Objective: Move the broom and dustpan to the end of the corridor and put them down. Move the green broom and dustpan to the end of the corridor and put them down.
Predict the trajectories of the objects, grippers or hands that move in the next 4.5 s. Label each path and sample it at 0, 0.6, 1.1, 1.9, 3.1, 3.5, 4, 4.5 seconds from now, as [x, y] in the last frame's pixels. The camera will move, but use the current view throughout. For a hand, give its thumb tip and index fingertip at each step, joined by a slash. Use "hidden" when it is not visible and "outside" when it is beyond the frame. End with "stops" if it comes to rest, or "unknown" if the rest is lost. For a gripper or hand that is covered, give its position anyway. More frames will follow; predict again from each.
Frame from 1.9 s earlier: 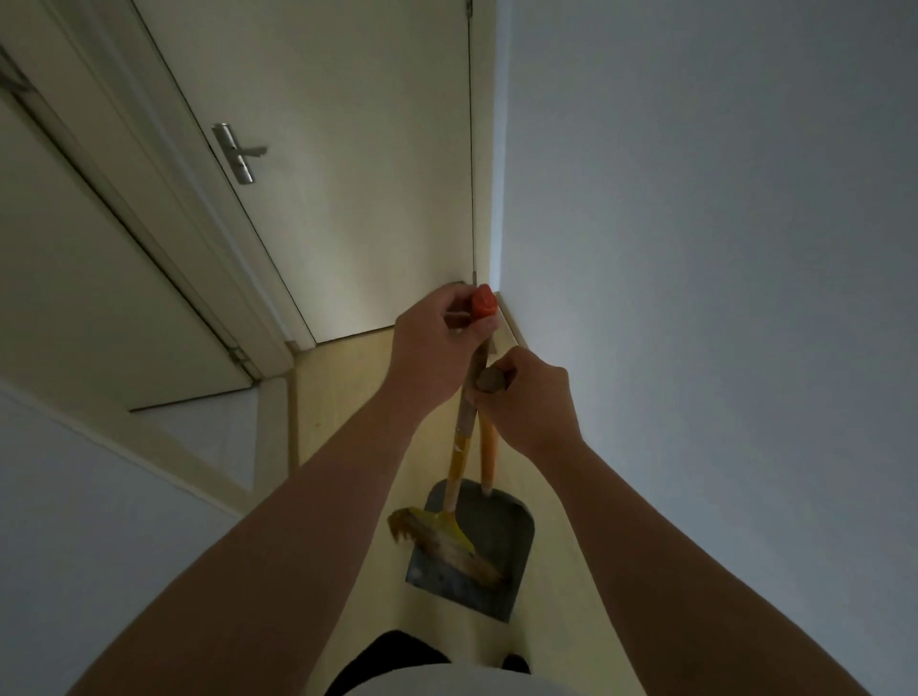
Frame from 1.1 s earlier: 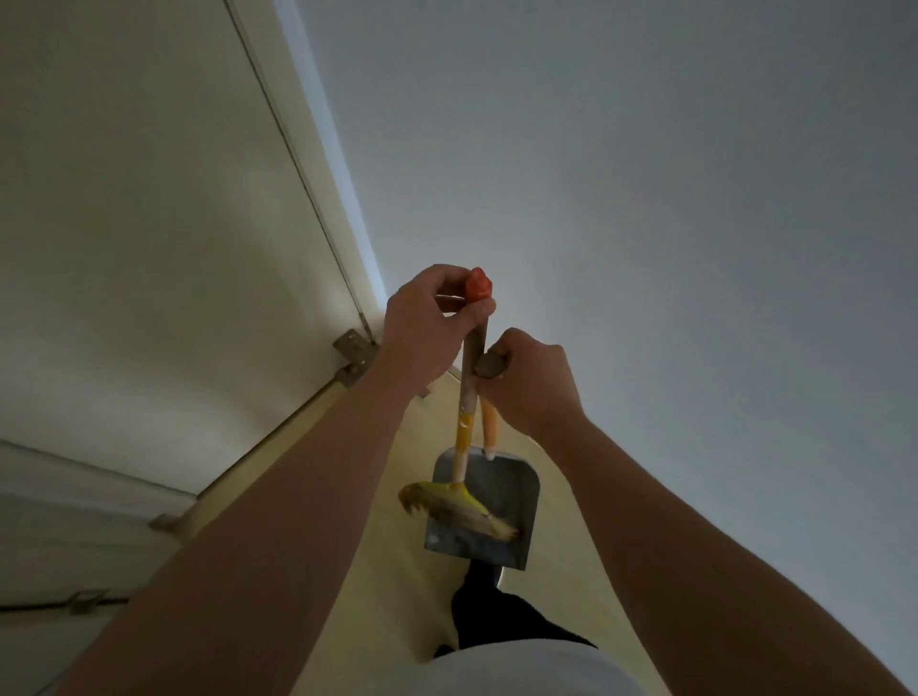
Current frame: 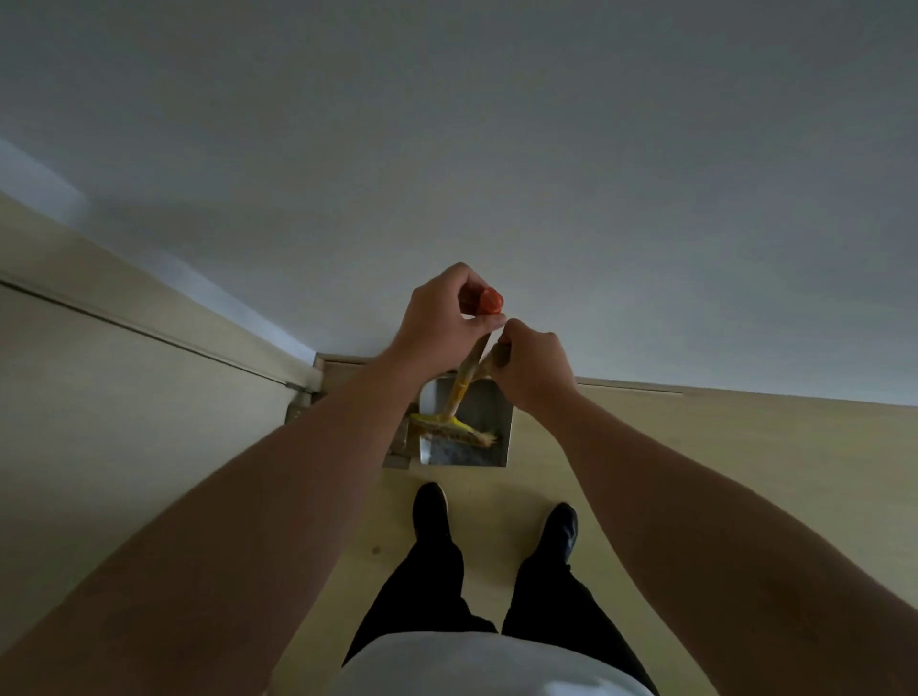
yellow broom with red-tipped handle: [459, 390] [446, 382] [453, 382] [456, 360] hidden hidden hidden hidden
left hand: [504, 319]/[488, 298] [485, 312]/[470, 291] [486, 309]/[473, 288] [489, 260]/[478, 259] unknown
right hand: [496, 355]/[499, 351] [481, 339]/[486, 337] [484, 382]/[491, 369] [500, 327]/[508, 319] unknown

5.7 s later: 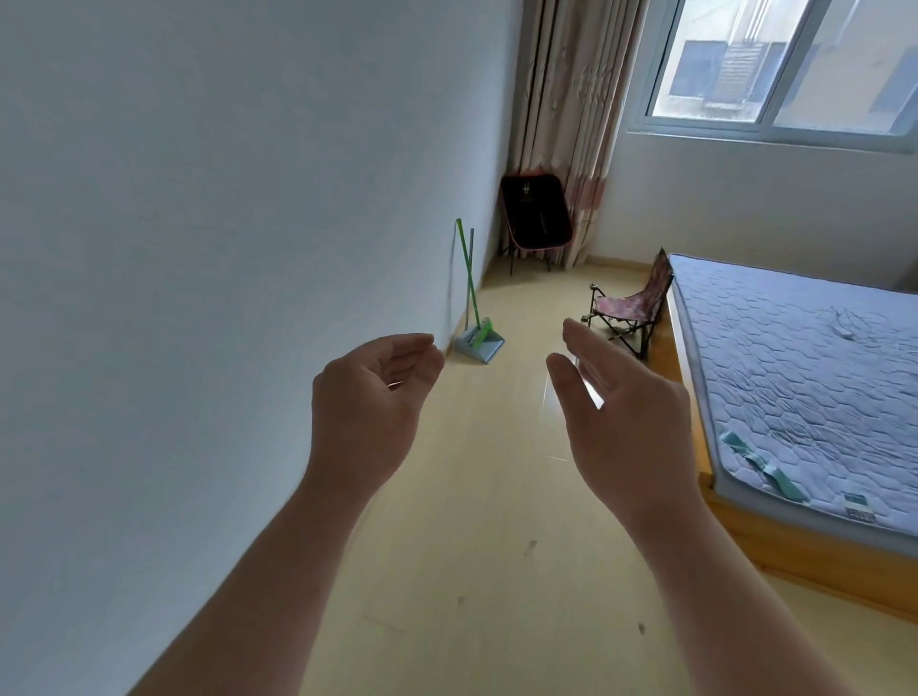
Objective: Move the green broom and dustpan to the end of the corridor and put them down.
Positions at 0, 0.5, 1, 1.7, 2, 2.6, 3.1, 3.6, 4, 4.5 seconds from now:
grey-blue plastic dustpan: [478, 344] [478, 344] [478, 344] [478, 344] [478, 344] [478, 344] [478, 344] [478, 344] [484, 345] [489, 324]
left hand: [436, 355]/[432, 340] [562, 233]/[557, 228] [570, 187]/[565, 186] [536, 163]/[532, 163] [522, 163]/[520, 161] [483, 186]/[479, 189] [472, 205]/[474, 209] [465, 217]/[467, 221] [464, 222]/[466, 220] [475, 200]/[471, 202]
right hand: [556, 359]/[567, 319] [621, 240]/[622, 223] [614, 184]/[611, 174] [562, 158]/[559, 154] [538, 154]/[532, 152] [492, 179]/[486, 176] [482, 220]/[477, 222] [474, 231]/[474, 234] [481, 231]/[479, 234] [486, 204]/[483, 206]

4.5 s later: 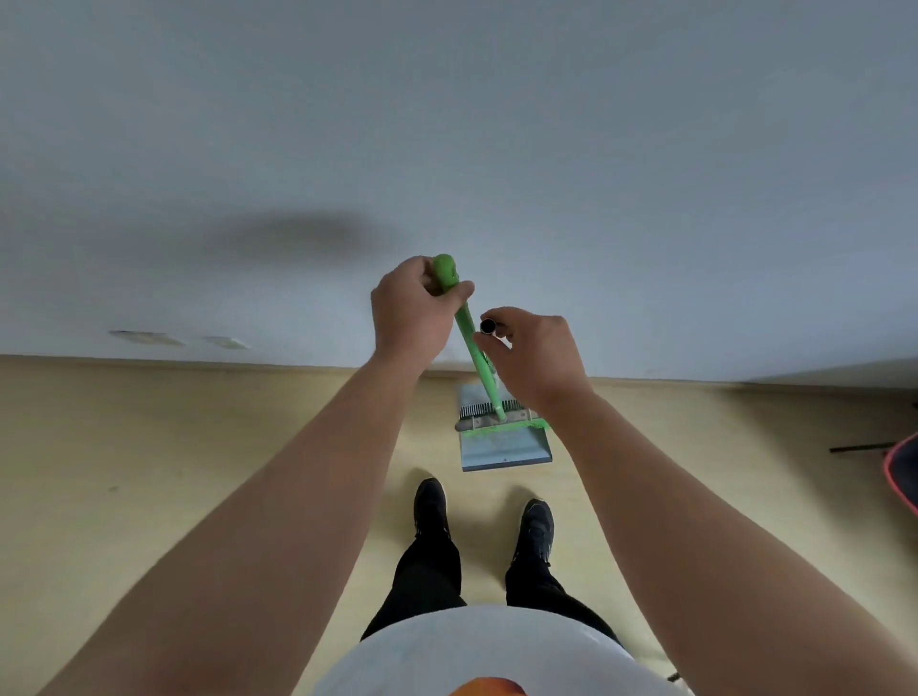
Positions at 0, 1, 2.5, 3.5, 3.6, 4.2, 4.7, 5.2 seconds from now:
green broom: [478, 356] [52, 540] outside outside outside outside outside outside
grey-blue plastic dustpan: [503, 433] [249, 536] outside outside outside outside outside outside
left hand: [466, 287]/[451, 280] outside outside outside outside outside outside outside
right hand: [481, 332]/[485, 324] outside outside outside outside outside outside outside

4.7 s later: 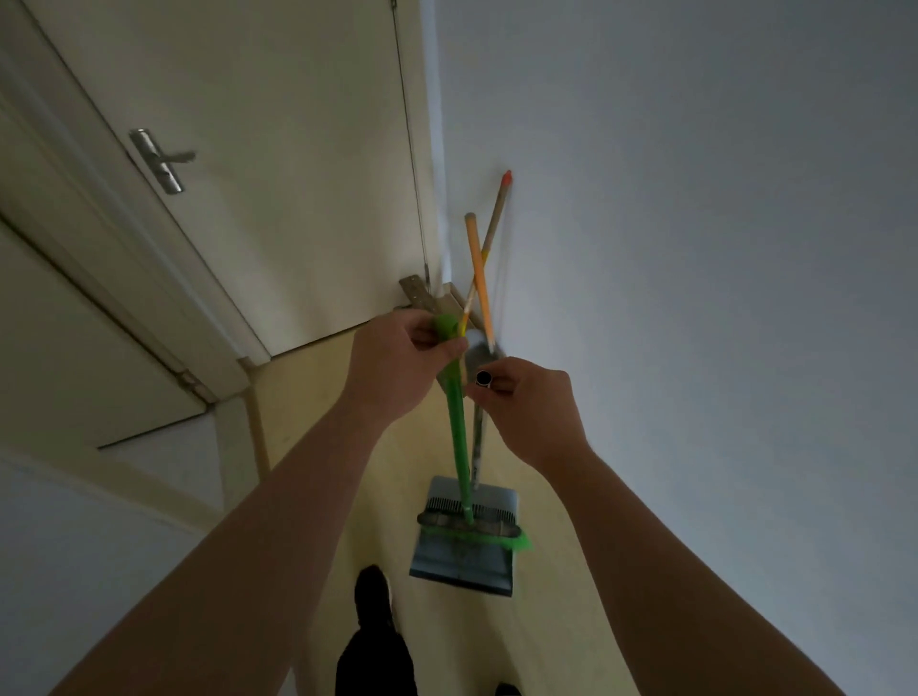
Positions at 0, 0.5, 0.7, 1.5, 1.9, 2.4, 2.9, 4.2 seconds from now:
green broom: [459, 438] [451, 297] [469, 273] [511, 256] [511, 263] [512, 271] [515, 278] [527, 282]
grey-blue plastic dustpan: [466, 542] [441, 398] [453, 373] [494, 341] [491, 341] [493, 345] [496, 346] [510, 354]
left hand: [468, 342]/[458, 335] [481, 238]/[475, 227] [502, 222]/[495, 209] [534, 234]/[533, 223] [532, 242]/[531, 231] [532, 251]/[531, 241] [533, 258]/[533, 247] [548, 259]/[547, 253]
right hand: [472, 386]/[478, 376] [467, 273]/[477, 273] [484, 252]/[492, 255] [523, 256]/[526, 260] [524, 261]/[527, 265] [525, 267]/[530, 271] [526, 272]/[530, 277] [543, 275]/[553, 277]

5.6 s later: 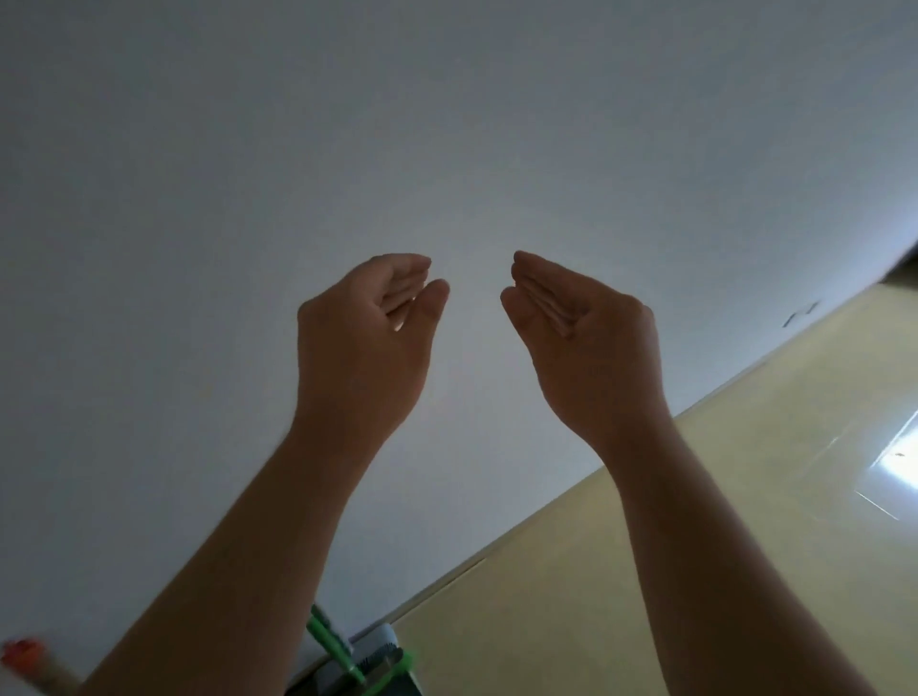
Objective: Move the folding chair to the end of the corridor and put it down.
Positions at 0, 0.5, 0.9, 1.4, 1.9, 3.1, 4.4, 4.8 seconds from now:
left hand: [435, 283]/[421, 260] [790, 287]/[780, 269] outside outside outside outside outside outside
right hand: [509, 295]/[519, 255] [913, 320]/outside outside outside outside outside outside outside

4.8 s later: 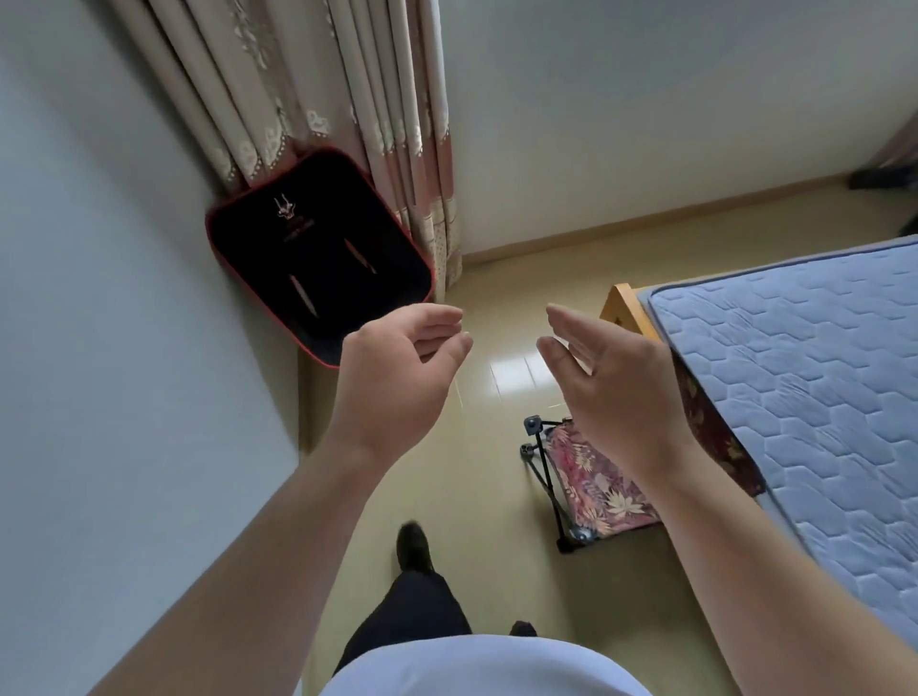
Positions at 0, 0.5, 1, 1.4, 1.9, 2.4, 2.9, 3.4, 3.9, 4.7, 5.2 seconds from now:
floral folding chair: [602, 481] [602, 481] [602, 481] [602, 481] [602, 481] [602, 481] [602, 481] [621, 480] [601, 468] [529, 411] [530, 392]
left hand: [462, 337]/[459, 314] [512, 126]/[518, 116] [643, 81]/[654, 76] [753, 115]/[765, 116] [751, 194]/[755, 202] [728, 257]/[727, 266] [727, 315]/[722, 322] [719, 354]/[715, 356] [703, 361]/[698, 343] [700, 268]/[686, 281] [686, 203]/[681, 215]
right hand: [545, 344]/[554, 306] [549, 151]/[567, 139] [665, 122]/[682, 125] [755, 155]/[779, 167] [701, 204]/[703, 229] [676, 281]/[682, 280] [667, 345]/[672, 352] [670, 371]/[674, 374] [636, 343]/[639, 347] [558, 230]/[559, 238] [550, 167]/[553, 167]

